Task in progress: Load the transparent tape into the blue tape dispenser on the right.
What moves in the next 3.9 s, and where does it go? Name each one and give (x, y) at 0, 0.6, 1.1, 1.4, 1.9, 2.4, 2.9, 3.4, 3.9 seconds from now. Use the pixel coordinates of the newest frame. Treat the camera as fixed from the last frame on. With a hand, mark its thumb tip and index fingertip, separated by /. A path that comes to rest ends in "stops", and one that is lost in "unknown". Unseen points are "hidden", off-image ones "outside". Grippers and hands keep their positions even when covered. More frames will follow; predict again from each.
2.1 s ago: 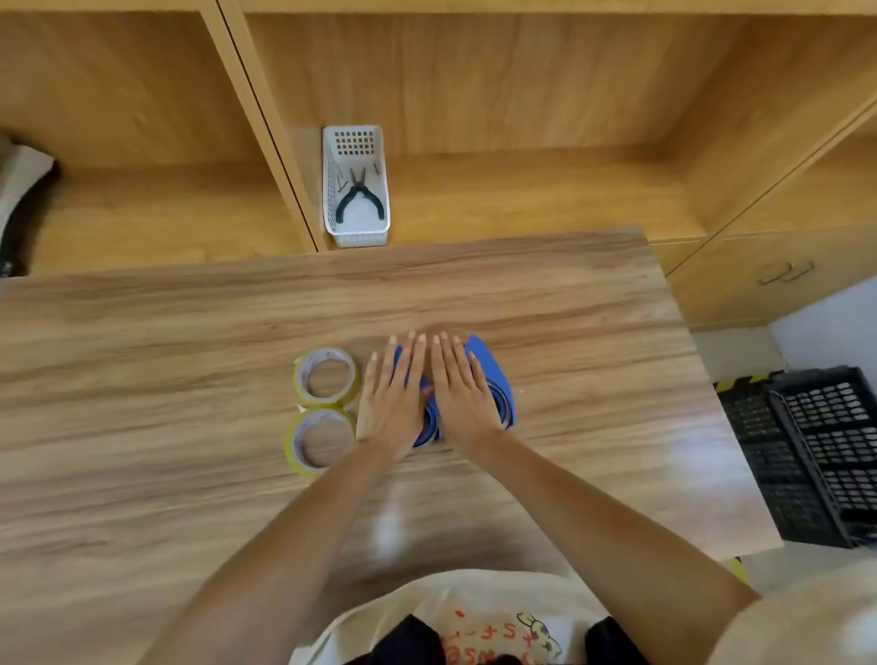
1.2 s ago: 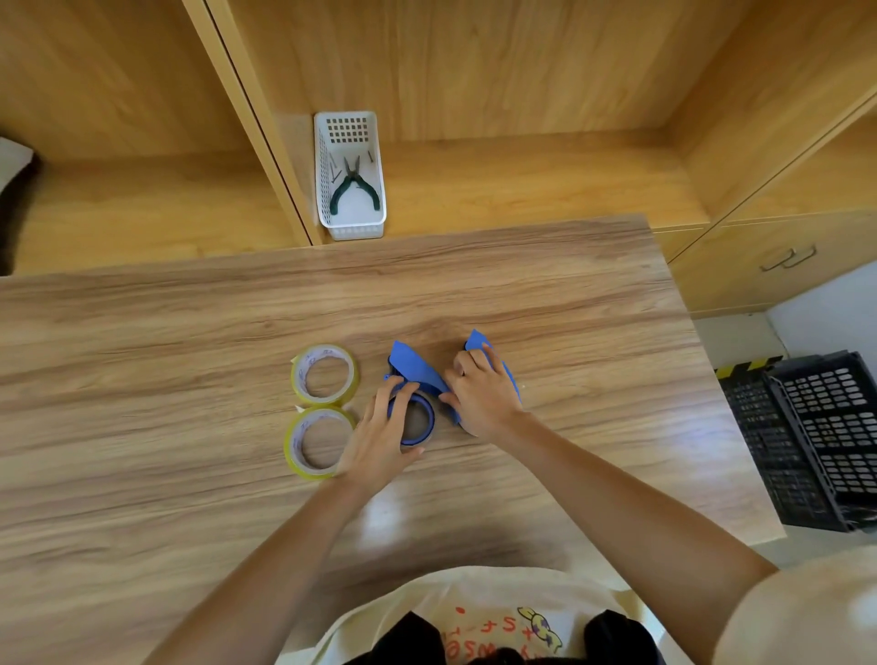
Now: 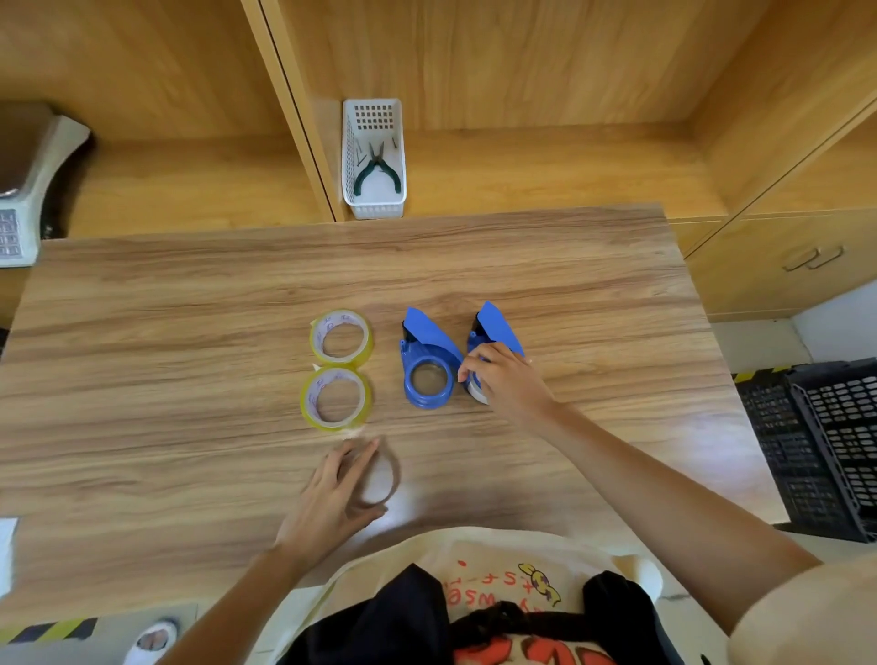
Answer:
blue tape dispenser: (495, 343) (494, 348) (501, 348) (507, 346) (510, 345) (513, 340) (503, 344) (510, 343) (512, 344)
nearly empty transparent tape roll: (481, 384) (493, 371) (498, 370) (494, 371) (503, 370) (516, 358) (478, 371) (415, 416) (356, 489)
left hand: (388, 513)/(375, 439) (480, 398)/(457, 339) (509, 398)/(481, 337) (500, 401)/(482, 337) (510, 399)/(493, 333) (524, 391)/(501, 325) (489, 407)/(460, 335) (435, 449)/(395, 371) (376, 518)/(344, 444)
right hand: (485, 376)/(464, 377) (515, 361)/(526, 337) (521, 363)/(520, 331) (538, 356)/(531, 326) (544, 356)/(535, 321) (549, 364)/(539, 322) (515, 353)/(503, 341) (475, 370)/(466, 368) (452, 394)/(441, 389)

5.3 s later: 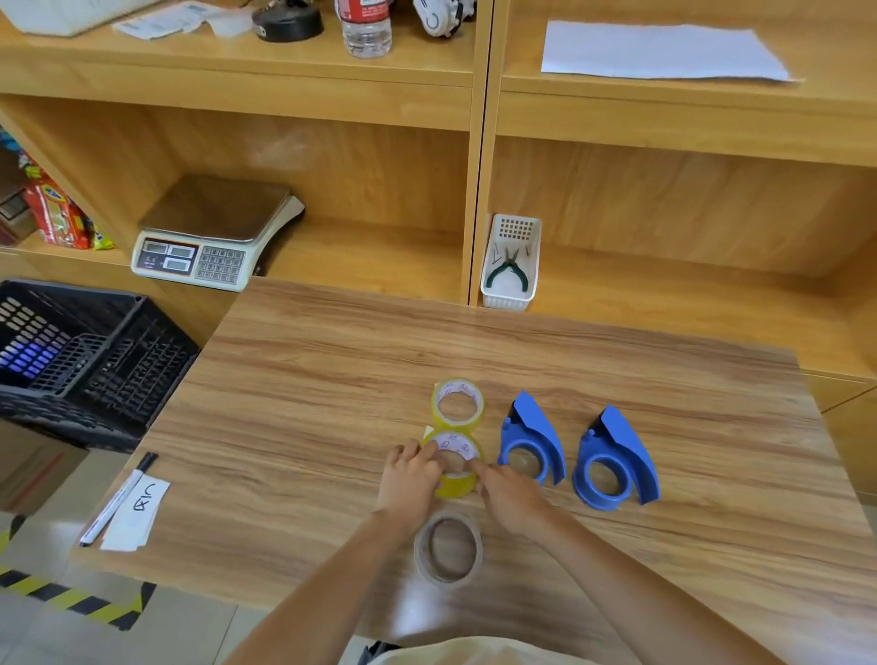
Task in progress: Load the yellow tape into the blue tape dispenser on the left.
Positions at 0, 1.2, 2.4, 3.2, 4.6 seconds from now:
yellow tape roll: (451, 462) (529, 452) (531, 461) stops
yellow tape roll: (458, 404) (458, 404) (456, 399) (536, 408) (602, 474)
left hand: (430, 483)/(436, 468) (521, 495)/(526, 472) (481, 423)/(480, 403) (548, 437)/(543, 433) (602, 522)/(603, 500)
right hand: (491, 486)/(467, 458) (557, 475)/(552, 456) (568, 441)/(558, 442) (609, 418)/(600, 403) (636, 467)/(640, 449)

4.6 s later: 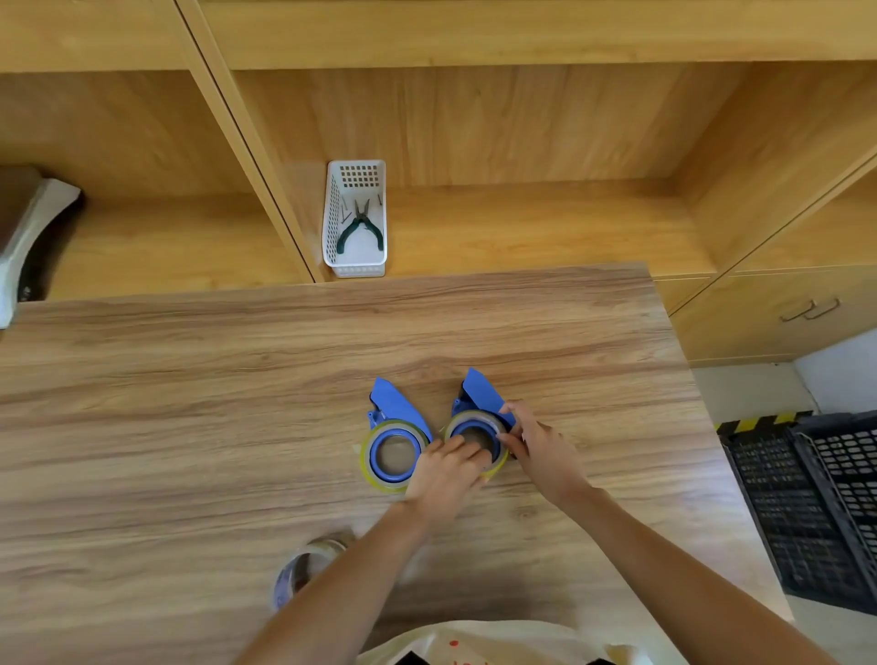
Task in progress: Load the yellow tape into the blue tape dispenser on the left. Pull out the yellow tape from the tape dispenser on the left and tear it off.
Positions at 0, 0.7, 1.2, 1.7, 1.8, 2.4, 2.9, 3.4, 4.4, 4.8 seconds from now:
blue tape dispenser: (396, 418) (396, 418) (396, 418) (397, 417) (398, 416) (394, 414) (396, 406) (362, 392) (358, 407) (337, 420)
yellow tape roll: (395, 455) (395, 455) (395, 455) (398, 457) (399, 456) (391, 454) (387, 453) (351, 459) (339, 475) (327, 495)
yellow tape roll: (476, 443) (476, 448) (467, 457) (434, 481) stops
left hand: (476, 498)/(474, 477) (439, 495)/(461, 475) (452, 478)/(470, 428) (371, 518)/(385, 482) (363, 518)/(378, 494) (344, 509)/(372, 491) (363, 458)/(381, 425) (365, 521)/(363, 456) (347, 490)/(366, 486) (340, 471)/(360, 486)
right hand: (500, 434)/(503, 413) (530, 447)/(513, 408) (524, 453)/(502, 405) (434, 436)/(429, 414) (430, 434)/(428, 413) (405, 446)/(426, 409) (405, 444)/(420, 431) (370, 448)/(377, 421) (382, 393)/(386, 361) (354, 415)/(353, 363)

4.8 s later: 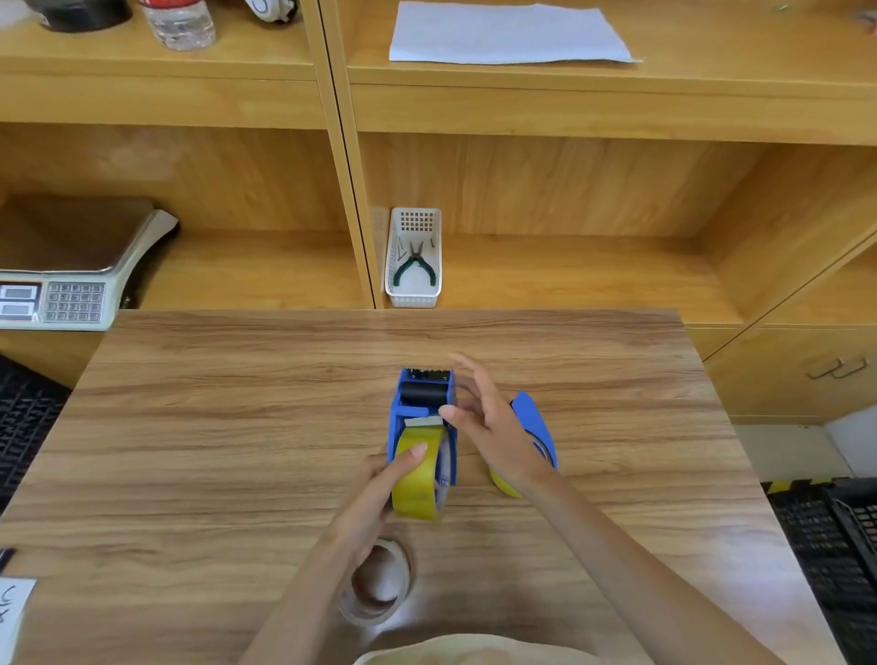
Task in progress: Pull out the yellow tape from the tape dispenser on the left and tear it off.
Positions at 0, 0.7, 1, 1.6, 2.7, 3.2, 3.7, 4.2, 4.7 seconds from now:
blue tape dispenser: (423, 411) (418, 410) (423, 410) (433, 415) (441, 434) (458, 438) (448, 437) (439, 409) (441, 389)
yellow tape roll: (419, 470) (418, 467) (425, 467) (437, 473) (439, 489) (451, 497) (439, 496) (436, 460) (438, 428)
left hand: (429, 452)/(442, 469) (431, 439)/(440, 448) (436, 441)/(446, 457) (450, 479)/(454, 457) (454, 450)/(461, 452) (458, 502)/(464, 475) (457, 472)/(464, 477) (430, 427)/(453, 435) (416, 391)/(441, 410)
right hand: (441, 406)/(443, 361) (432, 423)/(441, 416) (439, 412)/(449, 417) (455, 394)/(457, 403) (466, 373)/(465, 382) (489, 353)/(488, 365) (479, 363)/(480, 373) (451, 393)/(442, 399) (442, 392)/(448, 380)

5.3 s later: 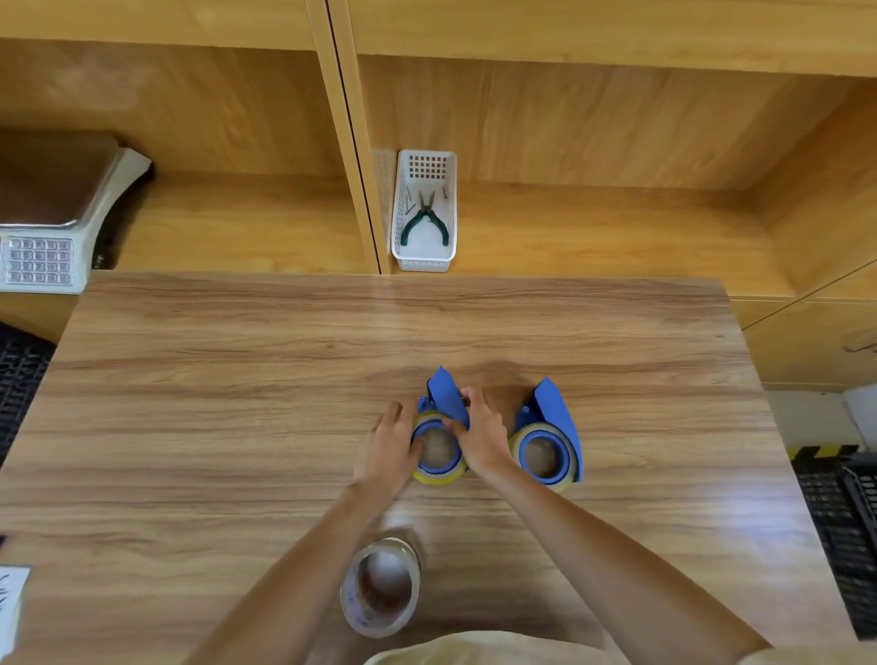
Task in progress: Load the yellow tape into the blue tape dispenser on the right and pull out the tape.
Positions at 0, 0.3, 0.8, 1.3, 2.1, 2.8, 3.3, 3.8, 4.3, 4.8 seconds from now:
blue tape dispenser: (443, 410) (443, 412) (446, 418) (463, 438) (455, 446) stops
blue tape dispenser: (551, 426) (551, 426) (551, 426) (548, 426) (511, 380) (493, 401) (487, 415) (473, 413) (482, 412) (489, 416)
yellow tape roll: (437, 450) (437, 452) (437, 455) (448, 472) (428, 462) stops
yellow tape roll: (543, 458) (543, 458) (543, 458) (541, 459) (494, 421) (482, 447) (484, 466) (471, 463) (480, 462) (489, 462)
left hand: (415, 443)/(415, 411) (413, 442)/(413, 413) (420, 440)/(411, 412) (431, 425)/(450, 429) (489, 427)/(494, 413) (484, 439)/(499, 429) (488, 433)/(496, 437) (477, 427)/(485, 439) (491, 426)/(494, 434) (498, 459)/(496, 436)
right hand: (447, 419)/(458, 394) (443, 420)/(455, 399) (460, 413)/(457, 411) (553, 459)/(570, 395) (510, 416)/(521, 369) (491, 433)/(495, 390) (493, 376)/(485, 349) (475, 419)/(484, 404) (494, 393)/(504, 404) (500, 365)/(499, 372)

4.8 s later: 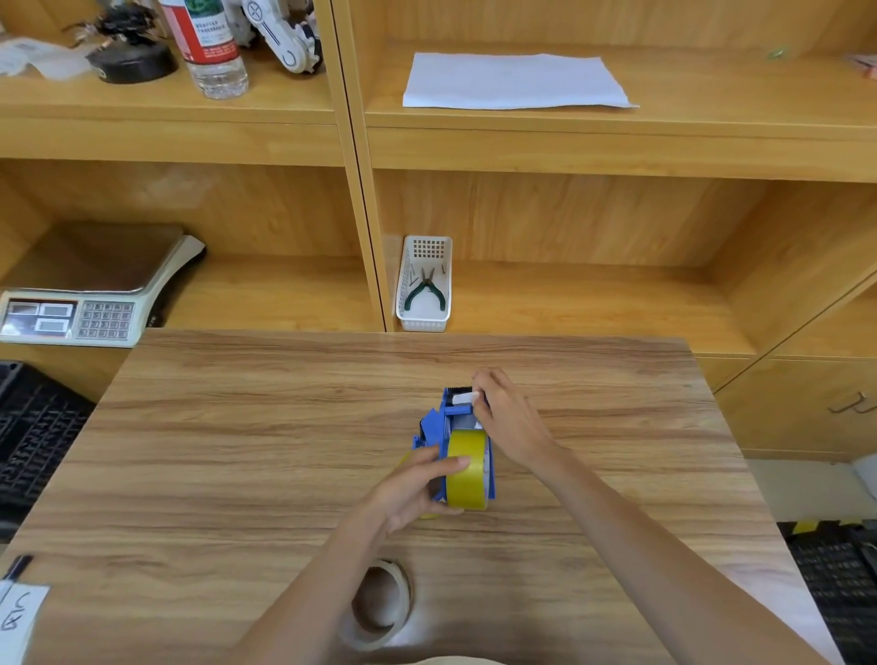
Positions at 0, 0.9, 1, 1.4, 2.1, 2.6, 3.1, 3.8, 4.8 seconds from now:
blue tape dispenser: (466, 425) (477, 433) (476, 436) (479, 437) (487, 446) (484, 444) (484, 437) (482, 434) (476, 416)
yellow tape roll: (467, 469) (477, 479) (477, 481) (473, 483) (473, 493) (464, 491) (465, 485) (467, 480) (470, 454)
left hand: (474, 463)/(477, 454) (486, 470)/(480, 469) (485, 452)/(483, 464) (478, 445)/(485, 451) (482, 453)/(488, 469) (475, 457)/(480, 468) (477, 455)/(482, 458) (479, 451)/(486, 458) (453, 413)/(470, 432)
right hand: (478, 390)/(477, 396) (496, 378)/(500, 389) (491, 378)/(495, 388) (496, 380)/(497, 388) (508, 375)/(511, 385) (506, 397)/(513, 402) (503, 409)/(503, 412) (505, 409)/(494, 411) (465, 397)/(470, 402)

